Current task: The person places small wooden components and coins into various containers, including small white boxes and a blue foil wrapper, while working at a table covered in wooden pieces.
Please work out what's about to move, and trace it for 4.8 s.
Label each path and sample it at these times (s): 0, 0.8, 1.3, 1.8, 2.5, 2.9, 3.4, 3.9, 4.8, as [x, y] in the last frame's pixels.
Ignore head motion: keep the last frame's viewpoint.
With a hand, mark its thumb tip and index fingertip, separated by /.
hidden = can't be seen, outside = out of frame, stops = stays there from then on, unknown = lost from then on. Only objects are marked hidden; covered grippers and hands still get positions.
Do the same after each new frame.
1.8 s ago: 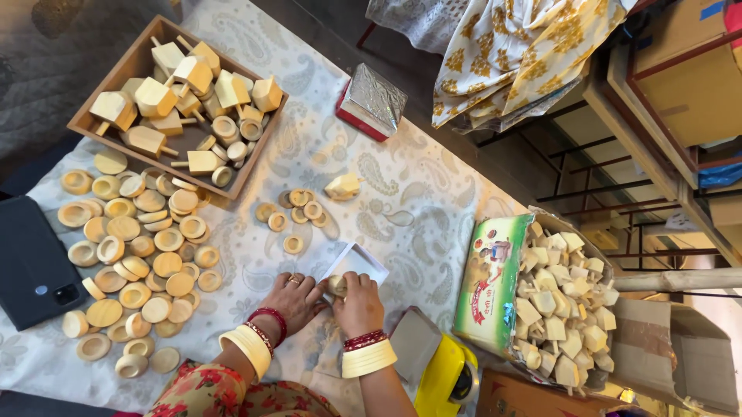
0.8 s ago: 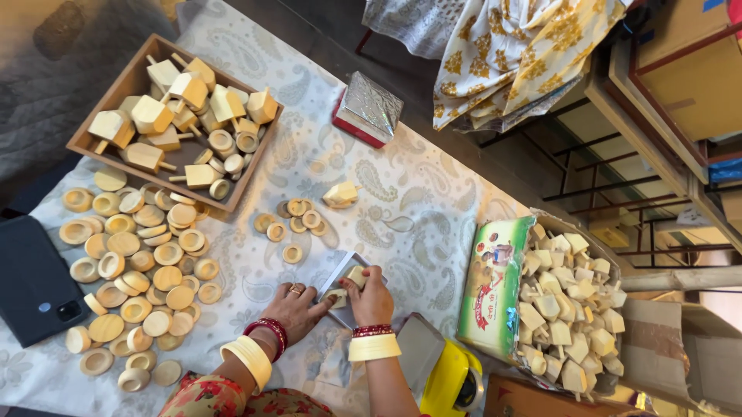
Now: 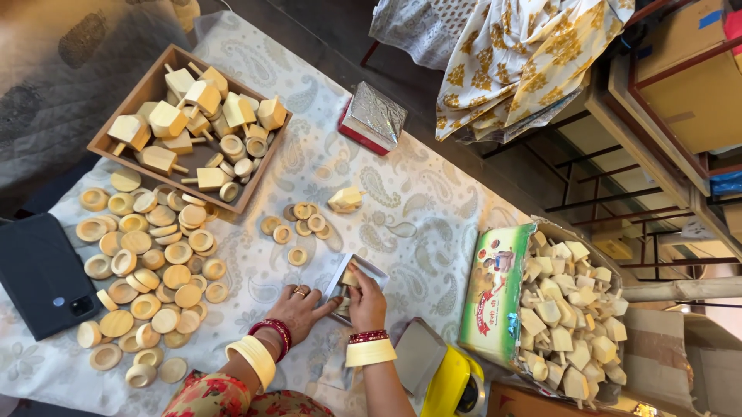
small white box tray: [351, 286] [359, 287] [361, 287] [372, 286] [365, 288] [355, 292] [353, 295] [359, 293] [356, 280]
red-orange printed box lid: [419, 357] [419, 357] [419, 357] [419, 357] [419, 357] [419, 357] [419, 357] [419, 357] [467, 353]
round wooden coin: [298, 256] [298, 256] [298, 256] [298, 256] [296, 241] [370, 292] [363, 306] [368, 304] [364, 292]
round wooden coin: [282, 234] [282, 234] [282, 234] [282, 234] [295, 237] [371, 291] [372, 288] [374, 286] [363, 271]
left hand: [311, 312]/[339, 297] [323, 312]/[329, 283] [325, 313]/[326, 287] [328, 317]/[323, 295] [316, 320]/[318, 298] [331, 315]/[327, 291] [330, 316]/[326, 292] [333, 317]/[329, 291] [326, 306]/[326, 277]
right hand: [353, 287]/[358, 263] [342, 311]/[351, 293] [341, 306]/[350, 300] [317, 273]/[320, 259] [289, 248]/[301, 229] [372, 303]/[371, 280] [369, 301]/[370, 271] [376, 311]/[375, 285] [405, 364]/[407, 360]

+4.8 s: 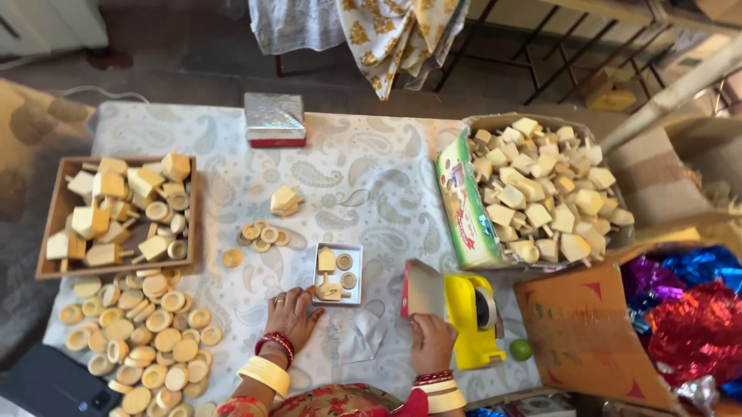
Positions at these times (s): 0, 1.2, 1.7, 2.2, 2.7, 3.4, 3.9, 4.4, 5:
small white box tray: [337, 275] [353, 282] [346, 277] [356, 272] hidden hidden hidden hidden hidden
red-orange printed box lid: [422, 291] [475, 252] [471, 255] [359, 280] [360, 269] [353, 267] [355, 272] [355, 278] [357, 281]
left hand: [321, 310]/[310, 286] [352, 278]/[354, 266] [343, 274]/[344, 252] [324, 292]/[311, 263] [334, 279]/[319, 251] [333, 290]/[316, 270] [330, 302]/[318, 279] [332, 307]/[319, 284] [333, 307]/[319, 285]
right hand: [412, 324]/[412, 319] [426, 300]/[431, 296] [422, 303]/[424, 298] [358, 328]/[358, 317] [372, 302]/[376, 279] [358, 305]/[370, 285] [359, 313]/[371, 293] [357, 322]/[365, 306] [356, 323]/[359, 316]

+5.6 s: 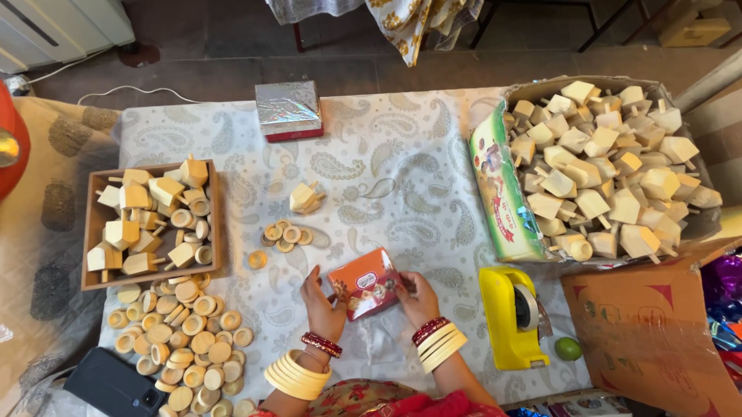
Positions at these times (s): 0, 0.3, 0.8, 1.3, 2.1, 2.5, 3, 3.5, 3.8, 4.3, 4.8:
red-orange printed box lid: [364, 284] [365, 284] [384, 279] [438, 244] [460, 245] stops
blue and silver foil wrapper: [536, 412] [536, 412] [536, 412] [536, 412] [536, 412] [527, 411] outside [490, 366] [447, 348] [393, 314] [367, 301]
left hand: [344, 295]/[320, 267] [341, 308]/[333, 290] [357, 294]/[348, 273] [428, 339]/[437, 310] outside/[429, 404] unknown
right hand: [395, 286]/[401, 272] [394, 293]/[398, 280] [407, 296]/[413, 280] [438, 275]/[440, 267] [531, 415]/[549, 408] [534, 411]/[538, 409] [558, 416]/[564, 411] [492, 383]/[514, 373] [491, 345]/[493, 339] [428, 355]/[426, 331] [393, 329]/[390, 327]

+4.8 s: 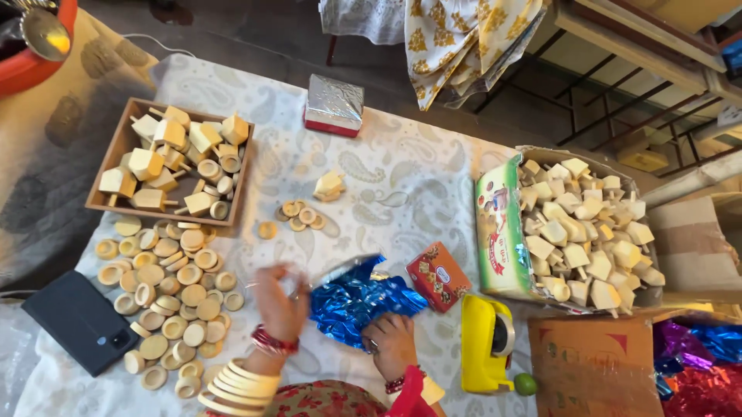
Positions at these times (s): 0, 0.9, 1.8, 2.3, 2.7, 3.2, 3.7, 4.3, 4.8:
blue and silver foil wrapper: [362, 301] [352, 307] [380, 331] [394, 313] [406, 297] [379, 316] [371, 285] [360, 299] [356, 313]
left hand: [304, 280]/[293, 272] [312, 297]/[313, 275] [352, 302]/[350, 293] [335, 271]/[343, 262] [340, 262]/[334, 247] [347, 279]/[358, 269] [286, 267]/[307, 262] [362, 327]/[366, 285] [367, 318]/[369, 287]
right hand: [368, 340]/[366, 338] [387, 333]/[401, 310] [401, 322]/[408, 307] [413, 296]/[416, 289] [422, 314]/[430, 298] [409, 333]/[405, 321] [397, 344]/[380, 328] [413, 339]/[402, 332] [425, 290]/[449, 265]

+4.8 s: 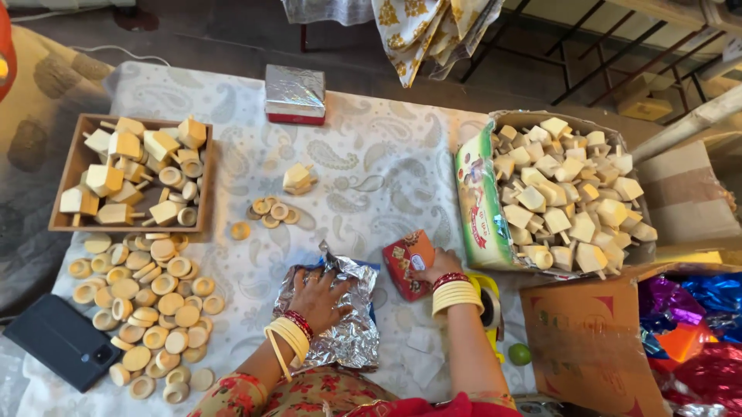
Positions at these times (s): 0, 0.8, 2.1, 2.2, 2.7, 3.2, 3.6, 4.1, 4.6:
red-orange printed box lid: [409, 264] [349, 323] [331, 304] [331, 304] [331, 304] [331, 304] hidden hidden hidden
blue and silver foil wrapper: [333, 313] [345, 298] [340, 308] [343, 300] [346, 293] [352, 287] [347, 284] [353, 293] [352, 287]
left hand: [350, 314]/[352, 282] [337, 269]/[344, 253] [283, 316]/[295, 309] [287, 304]/[297, 295] [297, 269]/[296, 274] [321, 296]/[330, 285] [339, 277]/[341, 264] [341, 268]/[338, 272] [347, 276]/[342, 272]
right hand: [413, 280]/[437, 253] [385, 312]/[389, 279] [378, 344]/[375, 333] [387, 326]/[386, 317] [384, 305]/[392, 297] [327, 329]/[333, 288] [328, 322]/[344, 279] [323, 337]/[326, 298] [321, 321]/[333, 283]

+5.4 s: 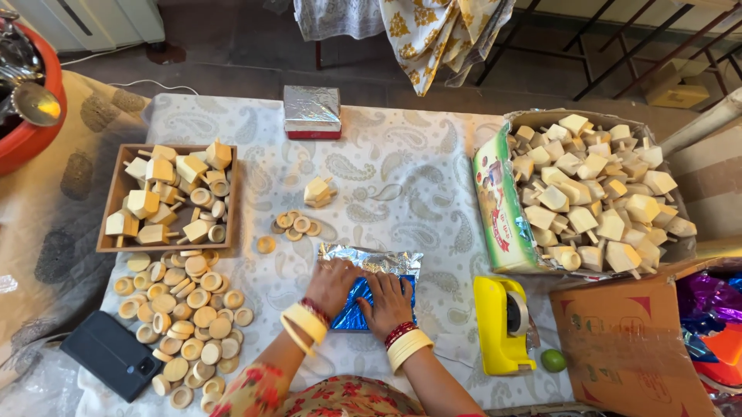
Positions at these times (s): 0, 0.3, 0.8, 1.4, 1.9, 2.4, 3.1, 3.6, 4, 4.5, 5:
left hand: [353, 282]/[359, 269] [363, 306]/[363, 283] [369, 340]/[360, 274] [365, 337]/[361, 273] [367, 341]/[363, 277] [366, 342]/[361, 277] [369, 333]/[364, 276] [366, 337]/[350, 279] [357, 332]/[339, 286] [361, 332]/[363, 288] [359, 333]/[360, 294]
right hand: [359, 300]/[368, 273] [360, 300]/[366, 270] [390, 285]/[395, 280] [378, 300]/[395, 275] [394, 266]/[400, 246] [371, 270]/[375, 264] [372, 291]/[371, 286] [376, 304]/[368, 284] [375, 303]/[369, 283] [380, 307]/[372, 291] [415, 289]/[413, 274]

